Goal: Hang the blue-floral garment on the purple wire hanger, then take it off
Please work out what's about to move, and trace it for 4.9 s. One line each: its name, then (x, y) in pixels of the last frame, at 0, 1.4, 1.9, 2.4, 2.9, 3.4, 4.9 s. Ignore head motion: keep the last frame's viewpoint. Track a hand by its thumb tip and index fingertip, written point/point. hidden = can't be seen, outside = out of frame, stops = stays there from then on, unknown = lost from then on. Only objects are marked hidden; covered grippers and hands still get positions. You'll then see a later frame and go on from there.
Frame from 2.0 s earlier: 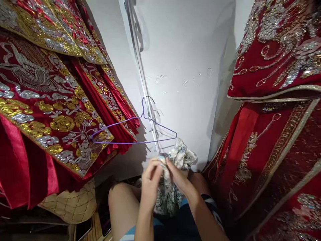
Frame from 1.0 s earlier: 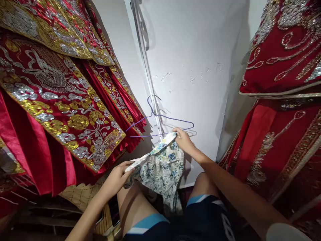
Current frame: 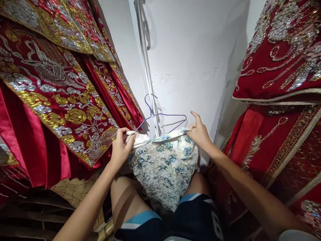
blue-floral garment: (165, 169) (165, 146) (123, 193) (159, 158) (159, 164) (156, 162) (159, 159)
purple wire hanger: (154, 124) (144, 115) (148, 117) (152, 120) (152, 129) (153, 123) (153, 123)
left hand: (135, 135)/(131, 132) (128, 130)/(127, 136) unknown
right hand: (187, 133)/(188, 114) (190, 106)/(177, 110) (166, 142)/(163, 142) (196, 119)/(192, 123) (204, 149)/(199, 149) (162, 172)/(163, 181) (161, 127)/(157, 132)

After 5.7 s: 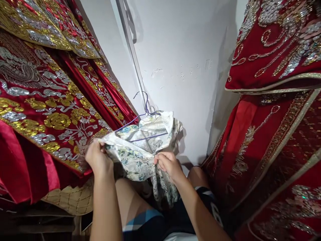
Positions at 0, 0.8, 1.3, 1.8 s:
blue-floral garment: (148, 157) (176, 185) (160, 189) (154, 167)
left hand: (100, 140)/(103, 146) (173, 169)/(176, 178) (146, 163)/(146, 158) (138, 185)/(131, 189)
right hand: (156, 157)/(155, 165) (159, 160)/(157, 166) (147, 173)/(152, 174) (160, 128)/(158, 127)

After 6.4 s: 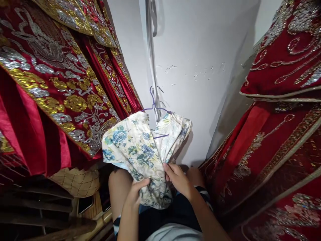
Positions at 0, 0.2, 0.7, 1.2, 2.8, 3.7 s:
blue-floral garment: (150, 159) (153, 154) (159, 151) (161, 147) (162, 165) (175, 180)
left hand: (153, 176)/(152, 165) (162, 169)/(158, 160) (161, 172)/(160, 166) (160, 169)/(160, 166) unknown
right hand: (164, 163)/(167, 177) (166, 163)/(171, 174) (161, 168)/(161, 174) (156, 165)/(157, 169) (164, 169)/(166, 174) (175, 163)/(178, 165)

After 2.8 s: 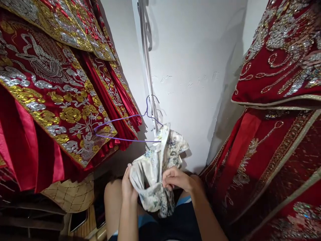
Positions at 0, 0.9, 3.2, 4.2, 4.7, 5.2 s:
blue-floral garment: (160, 174) (173, 189) (156, 165) (143, 199) (156, 161) (158, 160)
purple wire hanger: (140, 128) (140, 128) (140, 128) (140, 165) (150, 124) (155, 127)
right hand: (162, 178)/(164, 183) (172, 172)/(175, 174) (193, 128)/(192, 127) (186, 146)/(185, 151) (192, 122)/(189, 126) (167, 175)/(171, 180)

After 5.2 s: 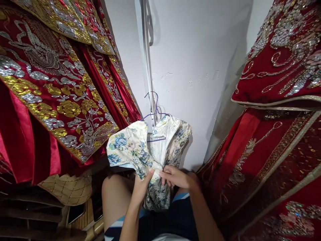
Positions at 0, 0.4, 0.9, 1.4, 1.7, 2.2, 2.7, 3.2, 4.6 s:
blue-floral garment: (155, 159) (152, 162) (154, 159) (153, 159) (153, 156) (153, 157) (161, 159) (163, 185) (155, 169)
left hand: (152, 170)/(146, 164) (147, 168)/(142, 165) (157, 180)/(156, 179) (159, 176)/(159, 180) (157, 163)/(156, 164) (136, 119)/(137, 120) (132, 162)/(131, 165) (161, 166)/(164, 167) (138, 137)/(139, 137)
right hand: (164, 174)/(168, 179) (159, 169)/(160, 179) (154, 179)/(152, 185) (161, 132)/(159, 137) (156, 126)/(153, 132) (156, 140)/(155, 145) (162, 162)/(162, 168) (164, 152)/(155, 165) (168, 143)/(171, 147)

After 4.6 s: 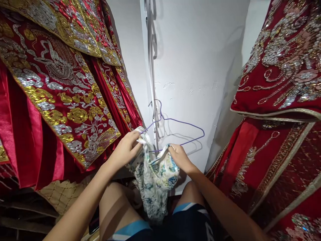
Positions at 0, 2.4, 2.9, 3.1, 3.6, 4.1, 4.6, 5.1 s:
blue-floral garment: (156, 175) hidden hidden hidden (152, 169) (153, 162) (151, 162) (152, 165)
purple wire hanger: (168, 133) hidden hidden hidden (153, 131) stops
right hand: (170, 149)/(173, 154) (187, 183)/(165, 165) (179, 168)/(169, 170) (172, 166)/(168, 171) (164, 168)/(168, 178) (156, 176)/(158, 182) (155, 129)/(155, 131) (155, 140)/(157, 142)

